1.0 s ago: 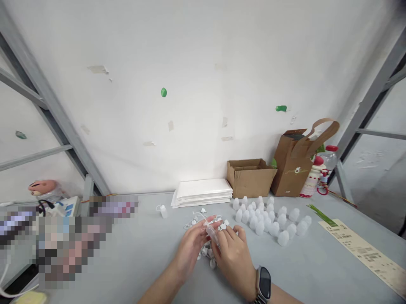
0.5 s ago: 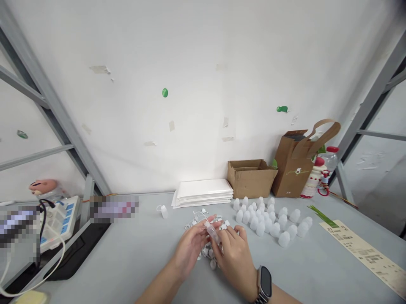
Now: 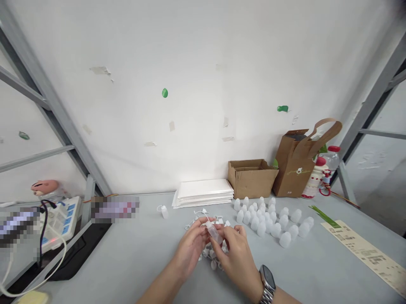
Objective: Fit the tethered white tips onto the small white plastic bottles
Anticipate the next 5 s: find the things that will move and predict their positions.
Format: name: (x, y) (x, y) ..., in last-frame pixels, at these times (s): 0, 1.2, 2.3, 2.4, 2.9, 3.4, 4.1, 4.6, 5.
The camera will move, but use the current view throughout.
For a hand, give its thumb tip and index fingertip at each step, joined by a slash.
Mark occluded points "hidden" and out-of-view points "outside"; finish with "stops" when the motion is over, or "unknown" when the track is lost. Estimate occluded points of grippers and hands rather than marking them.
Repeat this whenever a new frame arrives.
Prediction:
left hand: (207, 227)/(215, 220) (210, 225)/(216, 218) (214, 230)/(218, 220) (214, 232)/(218, 223) (207, 227)/(214, 216) (207, 228)/(215, 218) (209, 231)/(217, 221) (205, 223)/(213, 220) (208, 224)/(215, 218)
right hand: (215, 237)/(215, 239) (218, 237)/(213, 238) (213, 239)/(213, 239) (213, 239)/(214, 240) (213, 238)/(213, 237) (214, 239)/(213, 237) (216, 237)/(214, 237) (216, 238)/(210, 230) (215, 237)/(210, 232)

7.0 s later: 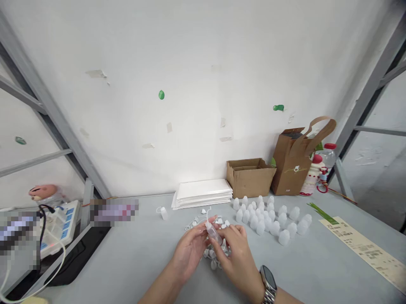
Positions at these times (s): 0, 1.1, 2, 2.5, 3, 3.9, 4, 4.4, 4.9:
small white plastic bottle: (214, 234) (212, 240) (216, 224) (216, 229) (215, 230) (213, 231) (213, 230) (211, 237) (211, 238)
white tethered tip: (208, 225) (205, 230) (213, 217) (211, 221) (211, 223) (208, 223) (208, 223) (206, 228) (206, 230)
left hand: (204, 227)/(215, 217) (207, 229)/(210, 220) (196, 237)/(191, 241) (193, 235)/(188, 237) (196, 238)/(189, 236) (192, 231)/(195, 227) (192, 228)/(196, 224) (200, 219)/(203, 218) (206, 223)/(208, 222)
right hand: (215, 239)/(213, 239) (213, 239)/(212, 251) (217, 226)/(215, 232) (215, 232)/(216, 231) (214, 233)/(214, 232) (213, 234)/(213, 233) (213, 234)/(213, 233) (210, 241)/(208, 240) (210, 242)/(212, 245)

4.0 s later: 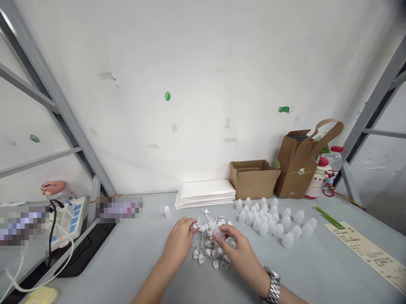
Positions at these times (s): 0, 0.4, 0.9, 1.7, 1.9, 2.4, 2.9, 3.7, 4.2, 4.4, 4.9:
left hand: (195, 227)/(199, 224) (203, 219)/(206, 218) (209, 223)/(211, 222) (208, 224)/(209, 222) (209, 224)/(209, 222) (211, 225)/(210, 224) (203, 220)/(206, 219) (207, 222)/(205, 223) (206, 222)/(204, 225) (206, 223)/(206, 225) (205, 221)/(205, 222)
right hand: (216, 234)/(215, 233) (213, 240)/(211, 240) (213, 242)/(214, 245) (214, 233)/(214, 235) (217, 230)/(219, 242) (214, 234)/(214, 238) (218, 236)/(217, 230) (218, 228)/(217, 244) (218, 242)/(214, 233) (217, 236)/(217, 242) (215, 233)/(214, 232)

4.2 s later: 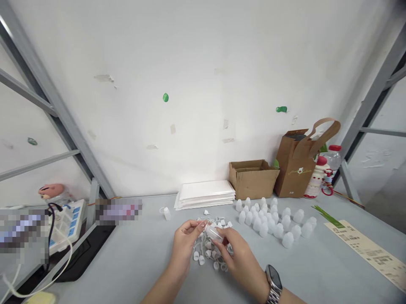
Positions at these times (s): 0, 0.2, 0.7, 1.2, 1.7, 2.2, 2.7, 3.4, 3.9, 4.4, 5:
small white plastic bottle: (215, 235) (215, 235) (215, 232) (215, 233) (216, 230) (213, 235) (216, 230) (221, 223) (214, 236) stops
white tethered tip: (207, 228) (208, 229) (208, 228) (208, 228) (210, 226) (208, 229) (209, 222) (214, 217) (206, 229) stops
left hand: (205, 223)/(204, 226) (206, 224)/(206, 226) (205, 222)/(205, 223) (207, 223)/(207, 222) (206, 223)/(206, 222) (205, 222)/(203, 217) (201, 218)/(206, 217) (204, 221)/(205, 221) (197, 217)/(200, 212) (199, 218)/(201, 215) (198, 219)/(201, 216)
right hand: (218, 243)/(214, 234) (216, 237)/(217, 243) (215, 234)/(214, 233) (216, 233)/(213, 238) (217, 232)/(215, 234) (211, 239)/(213, 242) (216, 234)/(220, 239) (222, 229)/(224, 233) (217, 242)/(219, 244) stops

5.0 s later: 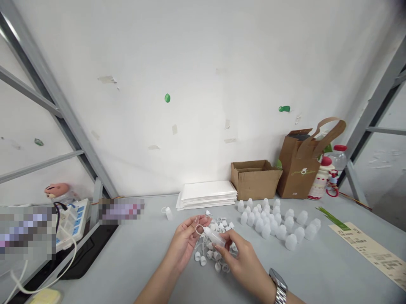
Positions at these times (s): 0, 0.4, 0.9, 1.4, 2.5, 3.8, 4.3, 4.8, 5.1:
small white plastic bottle: (216, 238) (217, 239) (217, 239) (215, 235) (145, 228) hidden (158, 223) stops
white tethered tip: (207, 231) (207, 231) (209, 233) (208, 228) (142, 225) hidden (156, 218) stops
small white plastic bottle: (244, 218) (244, 218) (244, 218) (244, 218) (244, 219) (240, 220) (238, 223) (225, 228) (218, 230)
left hand: (200, 219)/(202, 216) (202, 219)/(205, 219) (206, 222)/(208, 222) (200, 216)/(205, 214) (151, 224)/(147, 223) (174, 221)/(174, 214) (194, 224)/(195, 225) (199, 221)/(200, 220) (198, 218)/(201, 217)
right hand: (218, 245)/(219, 247) (220, 244)/(221, 249) (220, 245)/(222, 251) (220, 242)/(221, 246) (244, 214)/(244, 217) (235, 218)/(235, 218) (237, 219)/(235, 222) (223, 232)/(220, 229) (222, 237)/(215, 224)

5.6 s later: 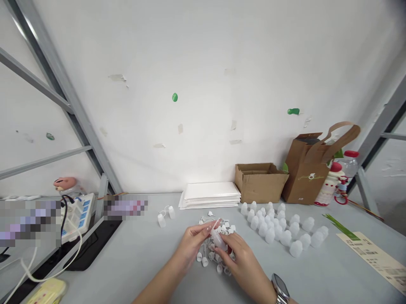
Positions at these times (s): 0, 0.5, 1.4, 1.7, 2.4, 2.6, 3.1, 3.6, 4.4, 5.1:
right hand: (218, 247)/(214, 240) (217, 248)/(214, 241) (220, 244)/(218, 235) (221, 243)/(222, 244) (221, 242)/(218, 233) (221, 241)/(219, 238) (224, 241)/(221, 239) (223, 243)/(220, 240) (223, 242)/(221, 241) (223, 244)/(221, 249)

